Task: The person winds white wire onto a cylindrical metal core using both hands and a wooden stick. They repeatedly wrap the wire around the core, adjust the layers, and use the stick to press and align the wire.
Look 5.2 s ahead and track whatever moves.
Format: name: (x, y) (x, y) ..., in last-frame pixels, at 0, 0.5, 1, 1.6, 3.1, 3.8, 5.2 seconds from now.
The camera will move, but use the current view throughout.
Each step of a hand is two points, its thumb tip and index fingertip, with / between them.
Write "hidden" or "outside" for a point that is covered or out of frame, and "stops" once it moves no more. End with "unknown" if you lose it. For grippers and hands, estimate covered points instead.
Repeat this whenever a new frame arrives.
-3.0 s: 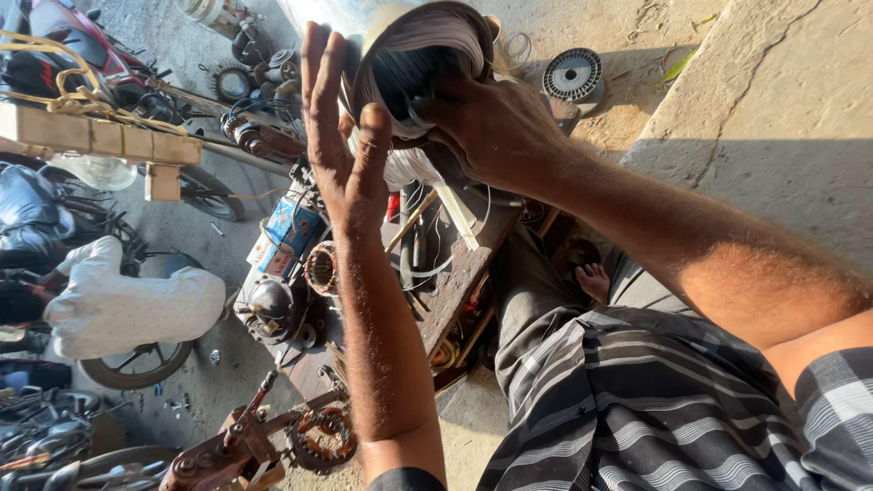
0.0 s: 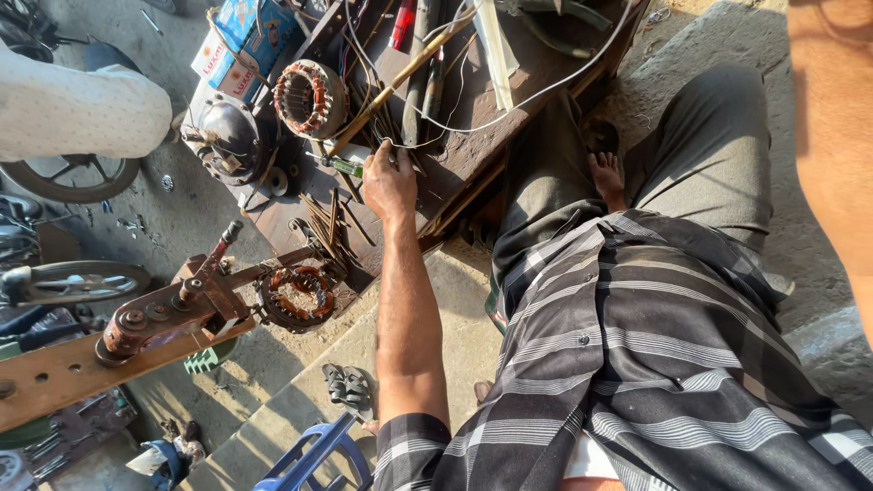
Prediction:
short thin wooden stick: (409, 158) (382, 179) (357, 169) outside outside outside hidden
left hand: (399, 151)/(385, 145) (383, 189)/(378, 196) (366, 177)/(370, 171) (586, 21)/outside outside outside outside

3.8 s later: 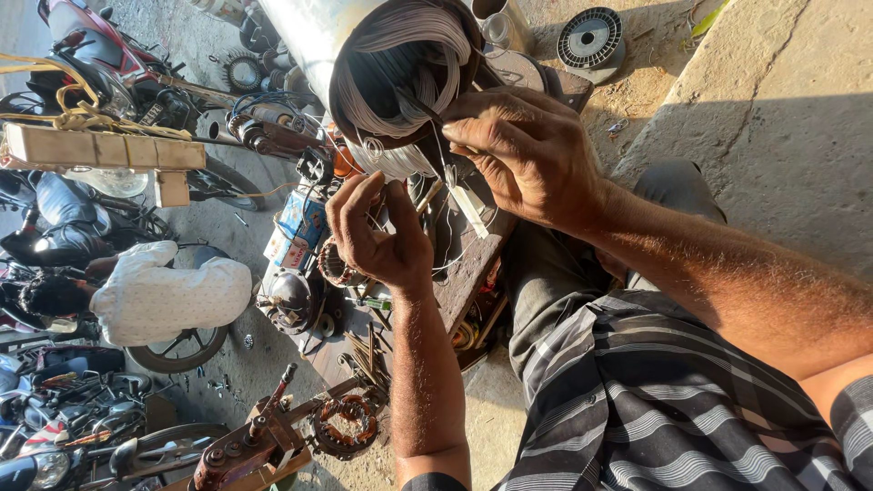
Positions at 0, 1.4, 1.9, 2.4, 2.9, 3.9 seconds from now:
cylindrical metal motor core with white windings: (368, 44) (380, 35) (381, 24) (373, 27) (362, 33) (373, 45)
short thin wooden stick: (443, 120) hidden (422, 113) (411, 111) (413, 116) (416, 125)
left hand: (394, 182)/(381, 177) (430, 173)/(422, 116) (372, 92)/(293, 7) (369, 99)/(297, 27) (358, 105)/(282, 29) (376, 108)/(293, 43)
right hand: (449, 150)/(450, 128) (437, 148)/(439, 126) (428, 143)/(444, 147) (419, 135)/(436, 144) (403, 141)/(417, 134) (421, 141)/(443, 144)

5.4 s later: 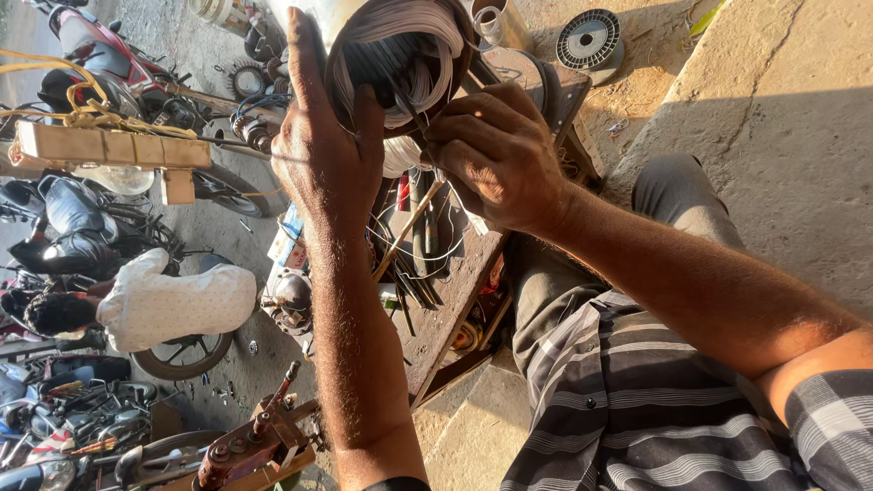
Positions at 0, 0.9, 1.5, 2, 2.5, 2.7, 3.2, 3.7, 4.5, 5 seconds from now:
cylindrical metal motor core with white windings: (368, 38) (379, 26) (368, 49) (373, 56) (355, 56) (357, 65) (364, 57) (361, 40) (357, 37) (350, 31)
short thin wooden stick: (421, 128) (414, 115) (405, 121) (420, 132) hidden hidden hidden hidden (416, 108) (423, 121)
left hand: (360, 95)/(285, 34) (369, 108)/(301, 43) (363, 98)/(282, 36) (366, 112)/(291, 57) (367, 125)/(280, 92) (368, 126)/(283, 98) (429, 148)/(405, 112) (416, 129)/(410, 101) (417, 123)/(420, 106) (435, 119)/(420, 103)
right hand: (421, 158)/(436, 159) (418, 130)/(431, 147) (418, 128)/(423, 147) (410, 155)/(451, 156) (422, 146)/(402, 128) (414, 134)/(403, 128) (424, 136)/(422, 131) (429, 141)/(430, 128) (433, 154)/(434, 148) (449, 170)/(452, 167)

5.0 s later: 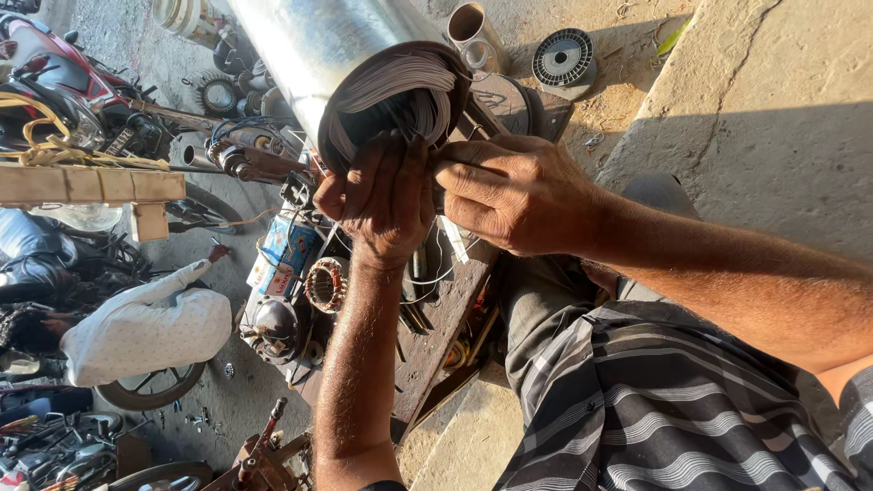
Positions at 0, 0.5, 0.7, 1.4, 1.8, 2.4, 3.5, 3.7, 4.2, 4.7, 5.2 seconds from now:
cylindrical metal motor core with white windings: (352, 65) (355, 51) (356, 49) (356, 57) (349, 65) (354, 79) (365, 70) (364, 63) (363, 60) (356, 46) (377, 57)
short thin wooden stick: (426, 153) hidden hidden hidden hidden hidden hidden (440, 135) (445, 147) (462, 118) (446, 112)
left hand: (436, 150)/(421, 134) (427, 150)/(415, 129) (431, 154)/(414, 129) (430, 153)/(410, 126) (418, 157)/(397, 113) (428, 178)/(396, 119) (361, 120)/(322, 36) (358, 121)/(331, 39) (337, 90)/outside (426, 35)/outside outside
right hand: (452, 201)/(455, 198) (443, 208)/(446, 197) (443, 199)/(445, 191) (440, 185)/(439, 176) (415, 169)/(429, 166) (415, 163)/(419, 155) (429, 134)/(426, 142) (454, 150)/(455, 159) (467, 176)/(481, 182) (501, 149)/(499, 150) (473, 140)/(485, 143)

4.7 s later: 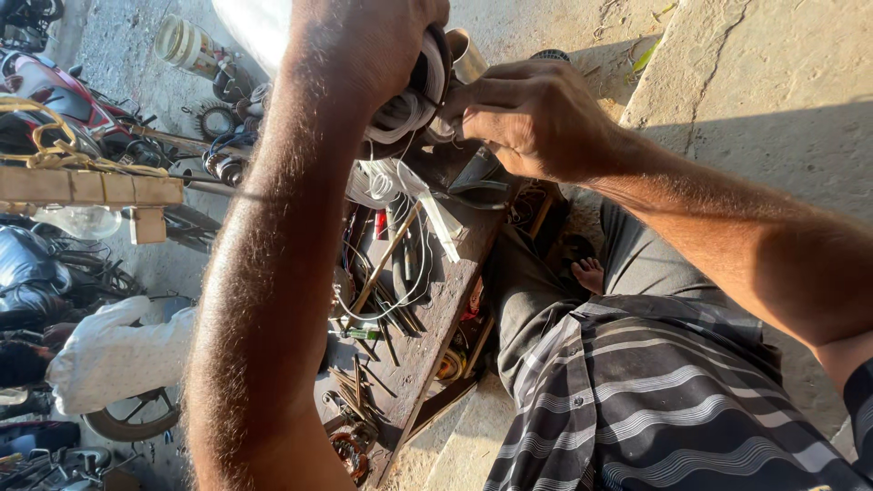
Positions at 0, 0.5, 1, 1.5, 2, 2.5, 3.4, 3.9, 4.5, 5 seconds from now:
cylindrical metal motor core with white windings: (341, 48) (355, 55) (367, 52) (363, 50) (360, 49) (370, 54) (369, 91) (378, 105) (390, 122) (390, 122)
long yellow bamboo stick: (385, 259) (385, 259) (385, 259) (385, 259) (385, 259) (385, 259) (385, 259) (385, 259) (381, 240) (386, 259)
white insulation strips: (441, 225) (441, 225) (441, 225) (441, 225) (441, 225) (441, 225) (441, 225) (441, 225) (433, 217) (467, 223)
left hand: (405, 39)/(434, 4) outside (418, 2)/outside unknown
right hand: (474, 138)/(470, 138) (448, 132)/(460, 133) (436, 129)/(448, 135) (436, 128)/(443, 134) (427, 117)/(431, 122) (431, 118)/(429, 116) (433, 123)/(433, 122) (508, 227)/(514, 222) (474, 248)/(465, 237) (474, 242)/(482, 236)

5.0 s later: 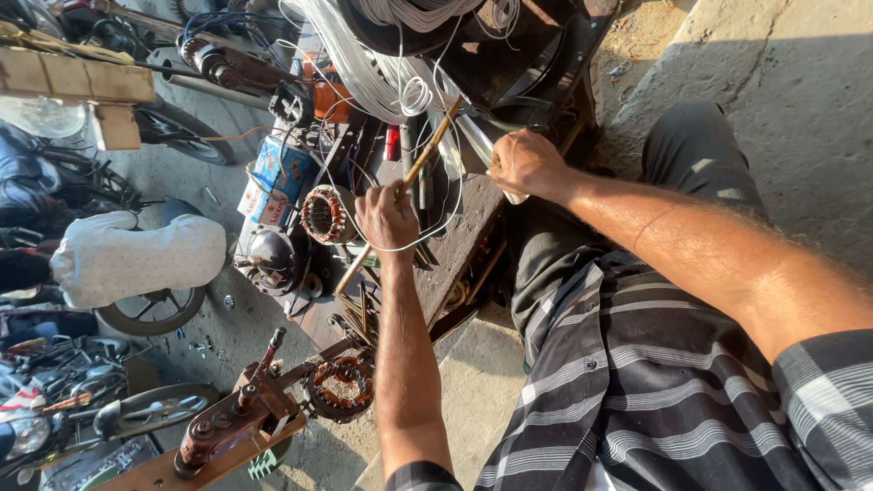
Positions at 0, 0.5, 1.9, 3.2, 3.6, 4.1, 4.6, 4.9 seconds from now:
cylindrical metal motor core with white windings: (406, 19) (406, 19) (406, 19) outside outside outside outside outside
long yellow bamboo stick: (401, 191) (450, 220) hidden hidden hidden hidden hidden hidden
white insulation strips: (488, 153) (479, 167) (545, 157) stops
left hand: (402, 191)/(399, 187) (434, 262)/(430, 258) (485, 77)/outside (461, 11)/(416, 15) (472, 8)/(425, 38) outside/(431, 27) (478, 6)/(419, 31) outside/(421, 39)
right hand: (491, 174)/(500, 169) (459, 181)/(459, 144) outside/(756, 130) (634, 203)/(655, 190) (666, 172)/(652, 181) (667, 102)/(632, 149) (581, 119)/(591, 157) (591, 106)/(594, 145)

